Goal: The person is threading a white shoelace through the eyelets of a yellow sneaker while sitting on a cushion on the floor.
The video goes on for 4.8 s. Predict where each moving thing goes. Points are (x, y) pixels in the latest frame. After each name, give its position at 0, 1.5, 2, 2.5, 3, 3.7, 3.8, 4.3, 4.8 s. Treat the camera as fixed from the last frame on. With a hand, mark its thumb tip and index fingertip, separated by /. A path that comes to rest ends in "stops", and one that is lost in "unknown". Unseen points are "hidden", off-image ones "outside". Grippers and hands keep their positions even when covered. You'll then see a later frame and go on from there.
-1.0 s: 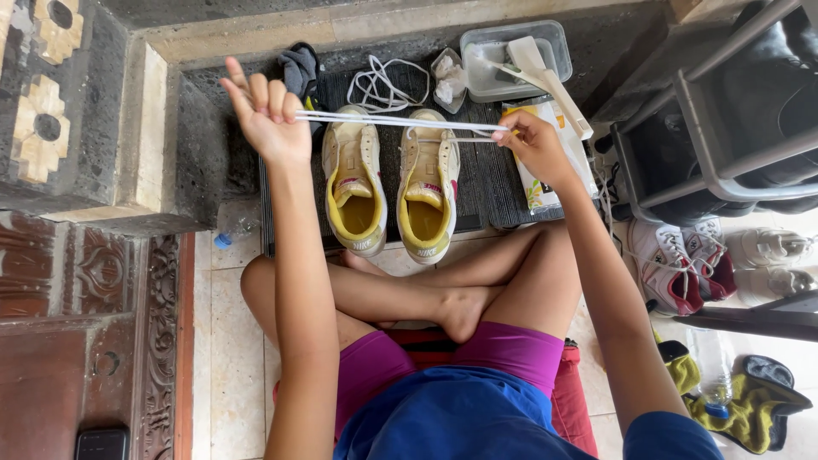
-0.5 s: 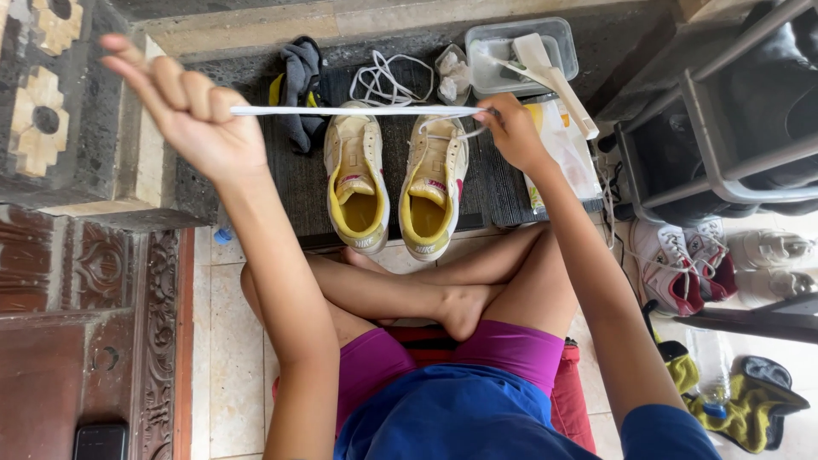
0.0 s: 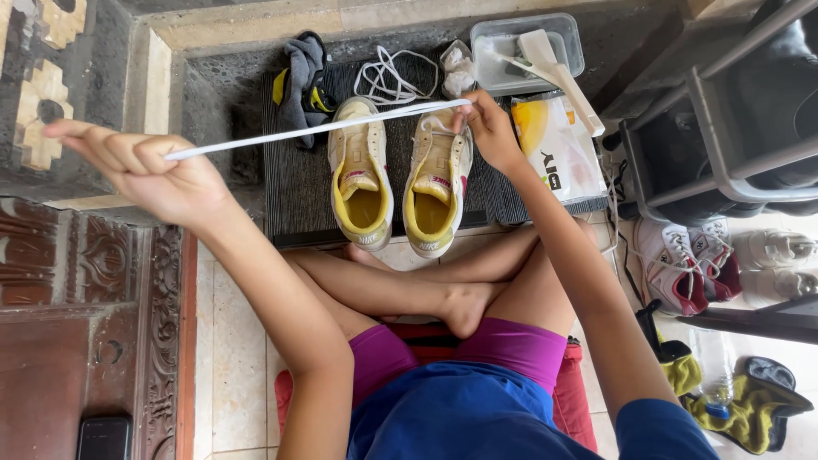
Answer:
yellow and white sneaker: (437, 181) (456, 172) (453, 171) (449, 166) (454, 152) (445, 142) (449, 152) (442, 182) (444, 179)
white shoelace: (330, 126) (363, 110) (358, 95) (399, 86) (448, 176) (470, 170) (475, 167) (448, 155) (460, 148)
left hand: (74, 152)/(50, 138) (141, 80)/(130, 65) (95, 35)/(74, 9) outside/(164, 17) (403, 31)/(442, 51) (455, 103)/(424, 121) (451, 110)/(426, 132) (435, 140)/(417, 140) (441, 104)/(438, 107)
right hand: (465, 106)/(459, 113) (506, 128)/(509, 134) (497, 126)/(507, 137) (526, 102)/(513, 119) (536, 109)/(518, 120) (513, 61)/(491, 74) (506, 66)/(485, 81) (467, 97)/(466, 100) (463, 77)/(462, 81)

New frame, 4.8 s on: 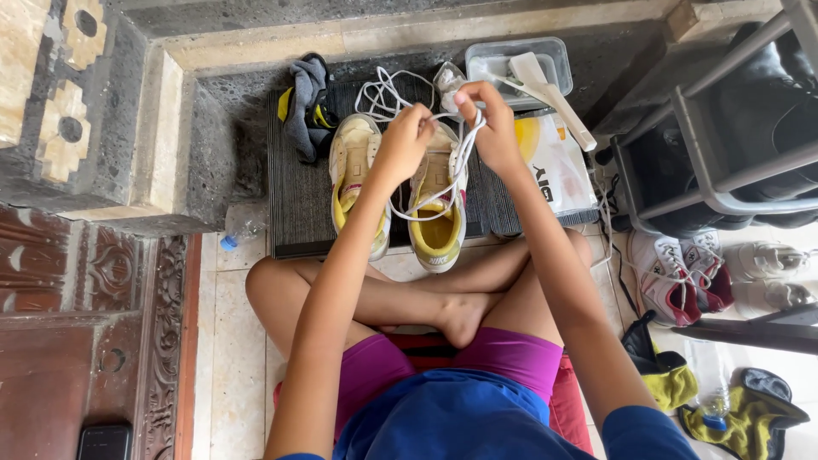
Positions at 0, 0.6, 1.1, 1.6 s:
white shoelace: (454, 166) (447, 107) (428, 148) (441, 150)
left hand: (435, 125)/(433, 127) (385, 51)/(388, 55) (263, 46)/(276, 85) (384, 127)/(370, 144)
right hand: (456, 100)/(455, 103) (473, 87)/(465, 101) (565, 4)/(538, 40) (475, 53)/(476, 56)

